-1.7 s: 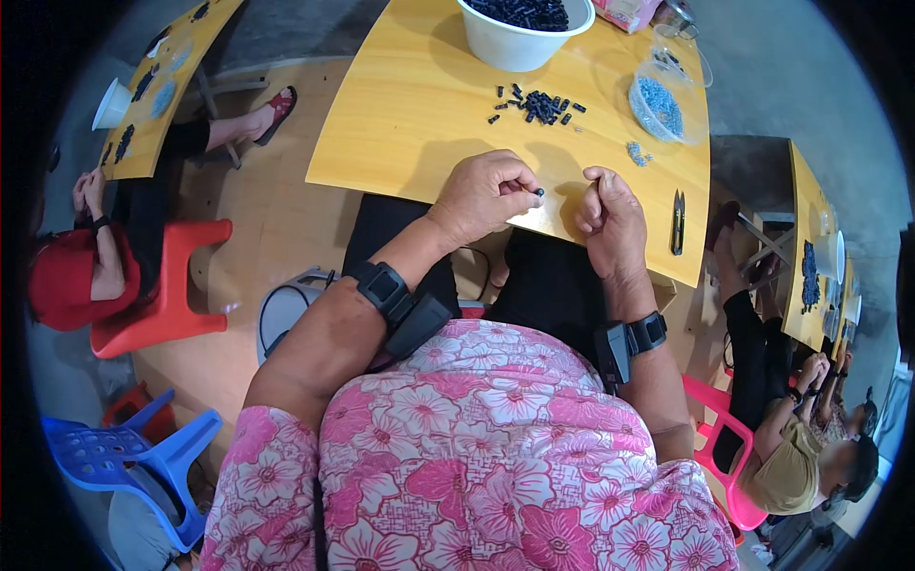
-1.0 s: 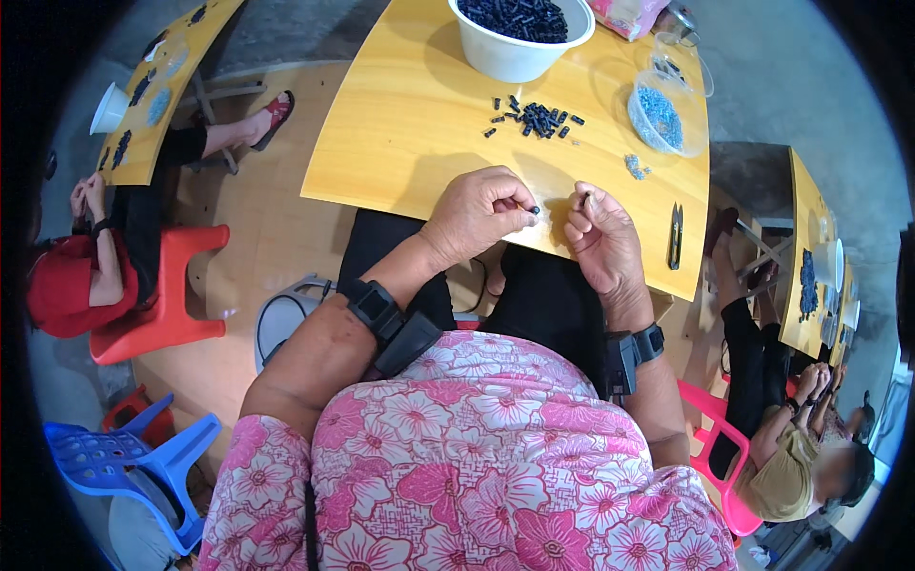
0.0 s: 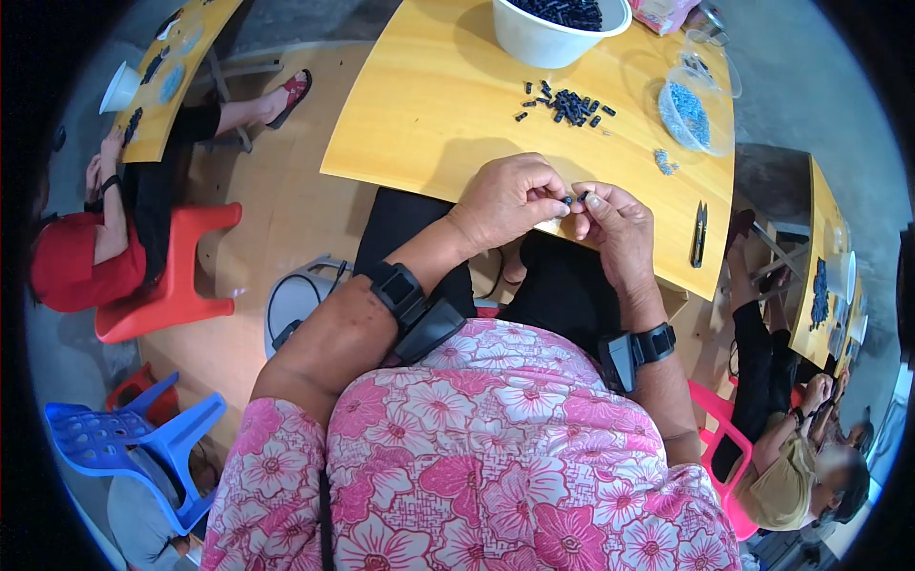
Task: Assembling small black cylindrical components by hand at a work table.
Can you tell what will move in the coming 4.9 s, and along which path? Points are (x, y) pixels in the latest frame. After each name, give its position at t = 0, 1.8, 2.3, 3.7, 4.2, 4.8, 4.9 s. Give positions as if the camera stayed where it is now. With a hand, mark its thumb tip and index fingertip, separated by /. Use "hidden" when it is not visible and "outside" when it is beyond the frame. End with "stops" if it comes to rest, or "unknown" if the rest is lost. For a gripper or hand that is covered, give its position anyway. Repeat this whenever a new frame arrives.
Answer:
left hand: (558, 208)/(555, 197) (563, 206)/(554, 199) (560, 207)/(559, 202) (554, 204)/(550, 178) (551, 215)/(550, 182) (546, 224)/(548, 195) (548, 211)/(548, 190)
right hand: (590, 193)/(575, 187) (581, 210)/(574, 190) (581, 195)/(574, 195) (490, 172)/(493, 142) (485, 185)/(496, 144) (481, 193)/(499, 146) (492, 172)/(500, 143)

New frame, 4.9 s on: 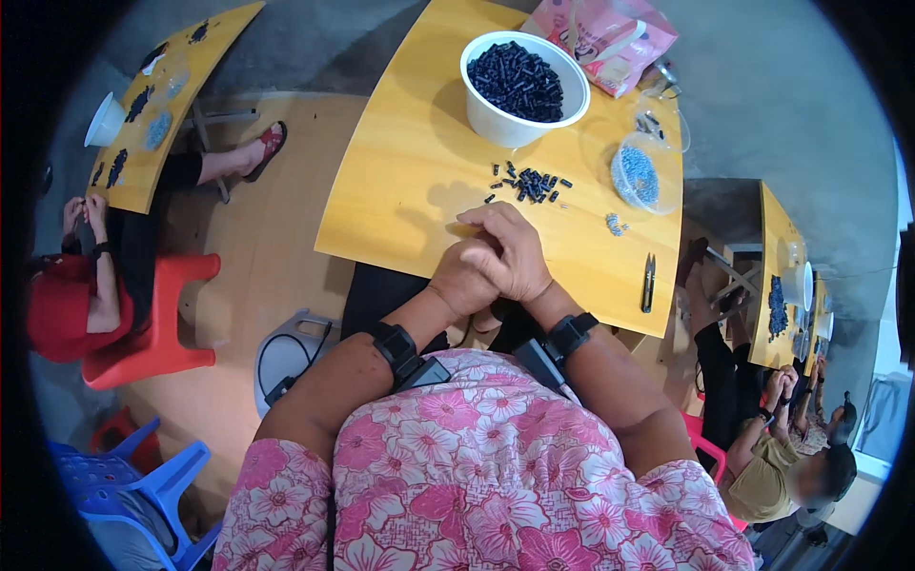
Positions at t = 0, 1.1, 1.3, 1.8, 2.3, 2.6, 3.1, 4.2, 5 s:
black cylindrical component with blue insert: hidden (541, 279) (591, 279) (642, 352) hidden hidden hidden hidden hidden
black cylindrical sleeve: hidden (544, 279) (595, 276) (644, 350) hidden hidden hidden hidden hidden
small black cylindrical component: hidden hidden hidden hidden hidden (560, 193) (559, 194) (533, 262) (528, 269)
left hand: (518, 272)/(517, 252) (532, 281)/(534, 285) (530, 278)/(534, 277) (497, 247)/(501, 246) (497, 255)/(496, 254) (502, 260)/(487, 259) (504, 260)/(485, 259) (522, 266)/(525, 262) (517, 274)/(516, 270)
right hand: (471, 245)/(476, 214) (535, 293)/(540, 272) (583, 291)/(591, 269) (632, 352)/(645, 340) (649, 343)/(648, 342) (621, 276)/(619, 274) (564, 204)/(569, 187) (537, 268)/(536, 252) (531, 272)/(532, 262)

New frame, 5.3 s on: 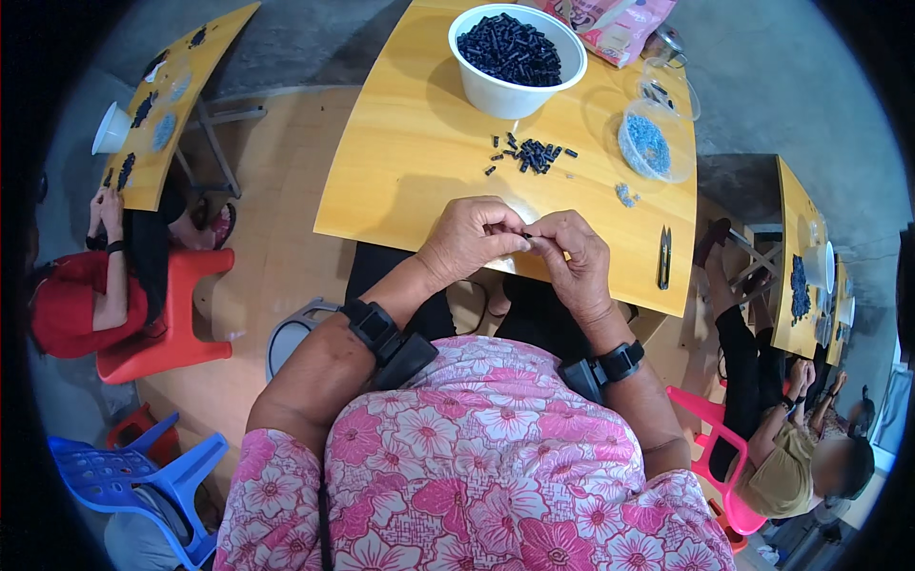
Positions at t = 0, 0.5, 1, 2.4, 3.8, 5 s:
tiny pale blue insert: (569, 176) (571, 177) hidden (529, 222) hidden hidden
right hand: (534, 241)/(534, 231) (579, 185)/(579, 183) (579, 184)/(577, 180) (539, 232)/(541, 216) (538, 235)/(531, 224) (515, 178)/(500, 167)

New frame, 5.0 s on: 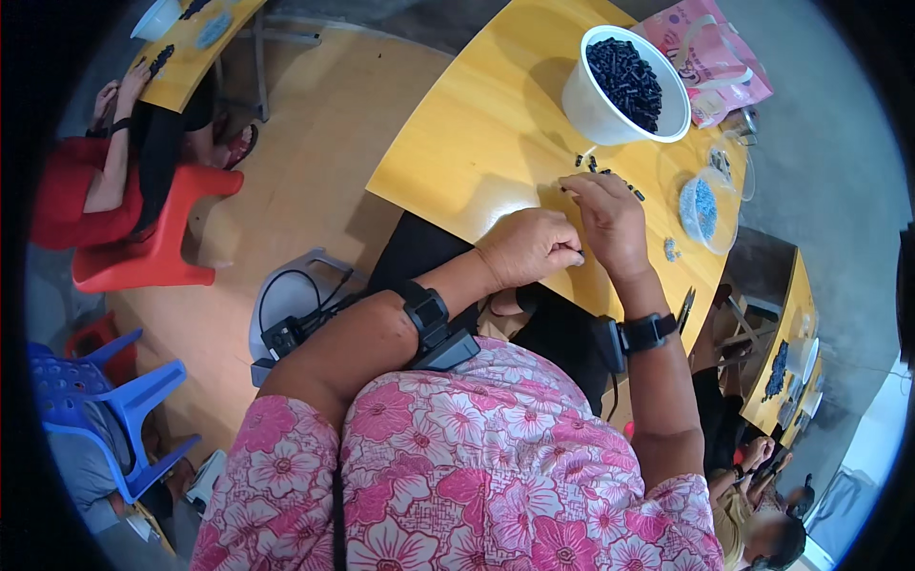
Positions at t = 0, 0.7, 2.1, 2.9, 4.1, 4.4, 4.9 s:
black cylindrical sleeve: (565, 188) (612, 228) (584, 249) (582, 253) (581, 251) (582, 248) (578, 255)
right hand: (583, 202)/(574, 186) (608, 229)/(605, 216) (589, 249)/(584, 237) (586, 251)/(583, 238) (586, 251)/(583, 240) (585, 251)/(583, 241) (582, 255)/(579, 250)

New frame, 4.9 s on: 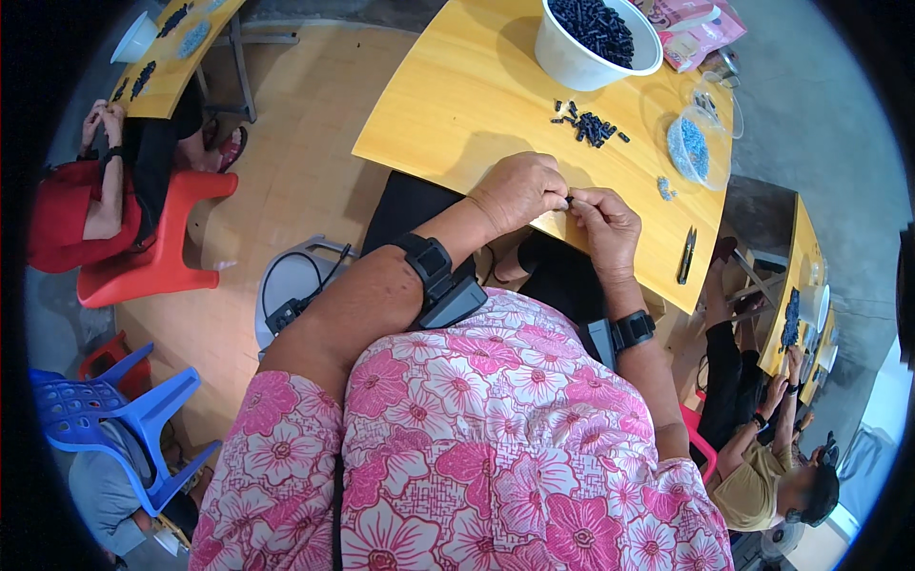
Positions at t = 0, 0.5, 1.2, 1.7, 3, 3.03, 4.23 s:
small black cylindrical component: (568, 200) (565, 205) hidden hidden (580, 193) (590, 199) hidden
black cylindrical sleeve: (570, 200) (568, 205) hidden hidden (588, 194) (598, 199) hidden
left hand: (559, 200)/(555, 198) (556, 208)/(554, 204) (549, 202)/(553, 188) (557, 209)/(556, 189) (552, 186)/(557, 174) (552, 187)/(558, 174) (550, 195)/(553, 190)
right hand: (576, 203)/(572, 197) (584, 199)/(582, 179) (531, 150)/(525, 126) (515, 167)/(522, 136) (583, 201)/(582, 194) (595, 207)/(594, 200) (593, 156)/(594, 148)

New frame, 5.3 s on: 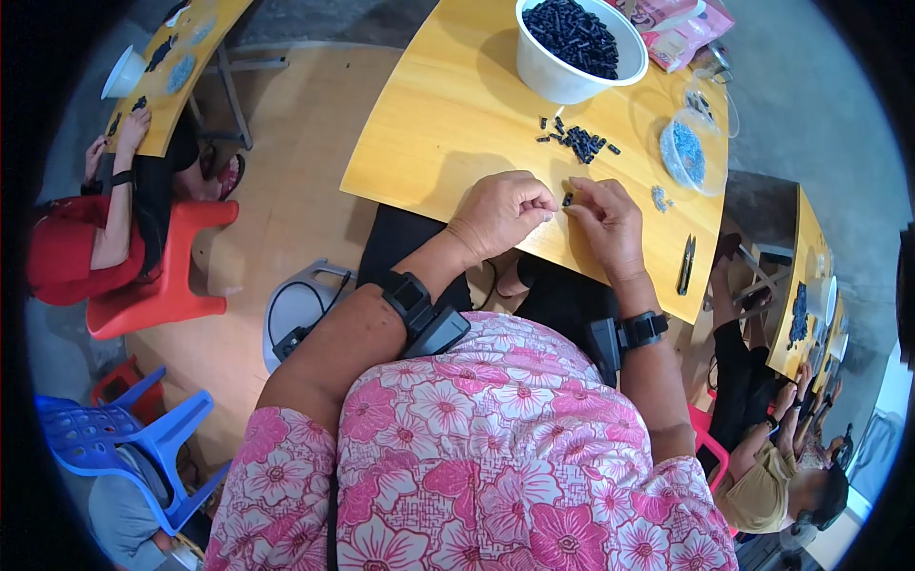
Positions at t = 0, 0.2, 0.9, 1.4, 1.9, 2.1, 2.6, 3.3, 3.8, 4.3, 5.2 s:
small black cylindrical component: (568, 198) (564, 199) (556, 206) (559, 207) (555, 209) stops
tiny pale blue insert: hidden hidden hidden hidden hidden hidden hidden (655, 205) (651, 209) (648, 213) (621, 213)
right hand: (576, 208)/(575, 184) (572, 208)/(569, 189) (567, 214)/(563, 203) (560, 217)/(564, 207) (561, 217)/(561, 206) (558, 216)/(556, 206) (646, 225)/(650, 219) (655, 215)/(657, 211) (652, 219)/(654, 214) (649, 222)/(651, 218) (621, 213)/(621, 213)

